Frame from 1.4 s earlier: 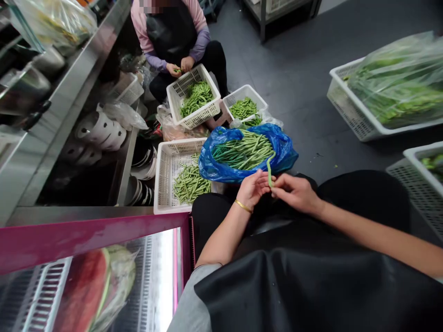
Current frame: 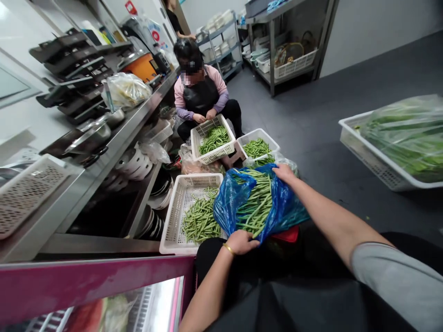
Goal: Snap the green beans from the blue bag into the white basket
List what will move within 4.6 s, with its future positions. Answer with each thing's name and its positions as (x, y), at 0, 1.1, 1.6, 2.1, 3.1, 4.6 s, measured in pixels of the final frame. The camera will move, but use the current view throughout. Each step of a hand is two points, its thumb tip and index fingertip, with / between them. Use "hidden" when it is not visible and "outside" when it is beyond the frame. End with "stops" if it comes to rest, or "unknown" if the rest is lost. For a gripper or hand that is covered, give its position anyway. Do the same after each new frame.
blue plastic bag of green beans: (258, 202) (274, 194) (270, 197) (294, 205) (267, 202) (267, 223)
left hand: (259, 243)/(255, 243) (157, 193)/(161, 196) (155, 187)/(161, 185) (203, 185)/(195, 182) (234, 179)/(228, 169) (271, 242)/(271, 233)

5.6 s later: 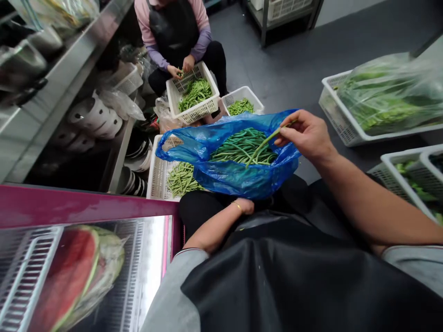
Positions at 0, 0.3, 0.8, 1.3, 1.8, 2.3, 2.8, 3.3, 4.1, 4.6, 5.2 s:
long green bean: (267, 141) (243, 159) (251, 167) (247, 182) (261, 186) hidden hidden hidden hidden hidden hidden
long green bean: hidden hidden hidden hidden hidden hidden (258, 159) (256, 134) (254, 167) (253, 186) (258, 189)
handful of snapped bean pieces: hidden hidden hidden hidden hidden hidden (243, 166) (213, 162) (245, 181) (221, 188) (248, 189)
right hand: (275, 129)/(282, 126) (269, 158)/(273, 160) (266, 178)/(259, 174) (261, 191)/(253, 192) (261, 182)/(258, 182) (262, 150)/(258, 148) (256, 147)/(256, 146) (255, 152)/(253, 160) (261, 203)/(261, 202) (258, 185)/(254, 186) (264, 191)/(268, 195)

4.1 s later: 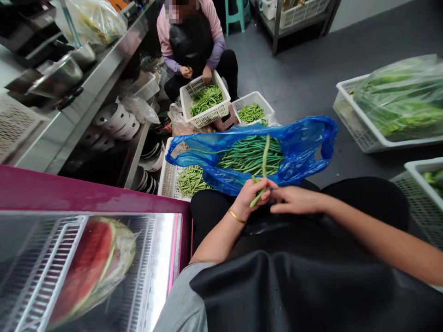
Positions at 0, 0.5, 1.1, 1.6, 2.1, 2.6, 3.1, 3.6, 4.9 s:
long green bean: (264, 168) (263, 186) (267, 191) hidden hidden hidden hidden hidden hidden
handful of snapped bean pieces: (255, 182) (232, 186) (257, 190) (245, 183) (243, 184) (243, 178) (254, 191) (247, 192) (250, 195)
long green bean: hidden hidden hidden hidden hidden (245, 167) (270, 182) (273, 182) hidden
left hand: (267, 177)/(275, 186) (234, 170)/(245, 179) (272, 191)/(272, 197) (255, 185)/(254, 185) (254, 177)/(257, 184) (251, 167)/(256, 169) (267, 187)/(270, 194) (255, 179)/(257, 187) (262, 188)/(264, 187)
right hand: (270, 204)/(271, 203) (268, 186)/(264, 187) (273, 193)/(278, 197) (280, 212)/(291, 213) (247, 140)/(251, 143) (270, 194)/(269, 197) (277, 162)/(273, 164) (274, 173)/(273, 175) (269, 142)/(269, 142)

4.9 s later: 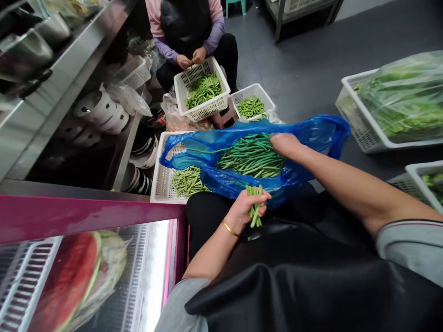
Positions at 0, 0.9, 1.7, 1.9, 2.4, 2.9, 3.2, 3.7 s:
handful of snapped bean pieces: (255, 205) (252, 192) (260, 205) (242, 199) (261, 219) (245, 198) (257, 199) (258, 210)
long green bean: hidden (248, 173) (277, 194) (277, 199) (270, 220) hidden hidden hidden
long green bean: hidden hidden (282, 176) (282, 176) (282, 176) (279, 172) (262, 186) (279, 194)
left hand: (269, 197)/(270, 196) (258, 179)/(261, 176) (277, 210)/(276, 210) (253, 194)/(253, 195) (279, 224)/(277, 219) (257, 192)/(252, 191) (272, 190)/(269, 190) (276, 210)/(281, 206)
right hand: (274, 143)/(274, 144) (273, 190)/(272, 190) (284, 176)/(286, 175) (281, 189)/(283, 189) (287, 215)/(299, 224) (271, 190)/(281, 195) (274, 206)/(281, 212) (292, 194)/(284, 190)

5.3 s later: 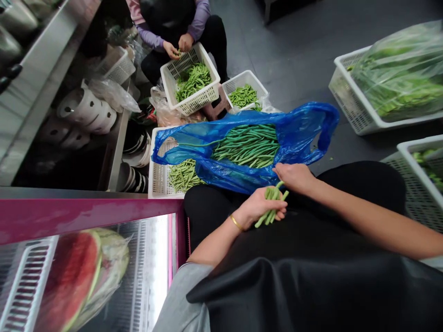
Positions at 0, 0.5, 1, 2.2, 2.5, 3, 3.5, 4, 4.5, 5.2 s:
handful of snapped bean pieces: (271, 205) (243, 186) (240, 186) (245, 193) (241, 188) (251, 197) (259, 196) (245, 194) hidden hidden
long green bean: hidden hidden (245, 174) (257, 160) (283, 184) (261, 181) hidden hidden hidden hidden
left hand: (285, 200)/(277, 197) (257, 176)/(254, 178) (243, 168)/(243, 170) (257, 184)/(258, 185) (245, 172)/(245, 181) (263, 184)/(253, 183) (274, 197)/(263, 189) (252, 189)/(241, 181) (179, 160)/(166, 153) (252, 161)/(262, 165)
right hand: (276, 176)/(281, 180) (263, 151)/(266, 152) (263, 183)/(256, 180) (276, 195)/(275, 193) (274, 179)/(276, 178) (266, 176)/(272, 180) (267, 188)/(276, 191) (275, 225)/(288, 229) unknown

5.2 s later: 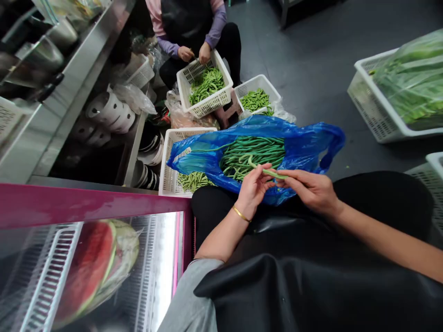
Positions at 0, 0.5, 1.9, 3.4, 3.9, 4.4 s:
long green bean: (267, 172) (264, 174) (280, 199) hidden hidden hidden
long green bean: hidden hidden hidden (238, 166) (265, 174) (278, 212)
few snapped bean pieces: hidden hidden hidden (240, 176) (249, 185) (254, 190)
left hand: (261, 163)/(271, 168) (268, 169)/(271, 172) (282, 201)/(276, 208) (255, 166)/(255, 168) (266, 186)/(271, 188) (262, 175)/(264, 183)
right hand: (286, 177)/(277, 172) (286, 194)/(293, 201) (280, 199)/(300, 213) (263, 181)/(267, 189) (285, 199)/(276, 201) (277, 213)/(272, 212)

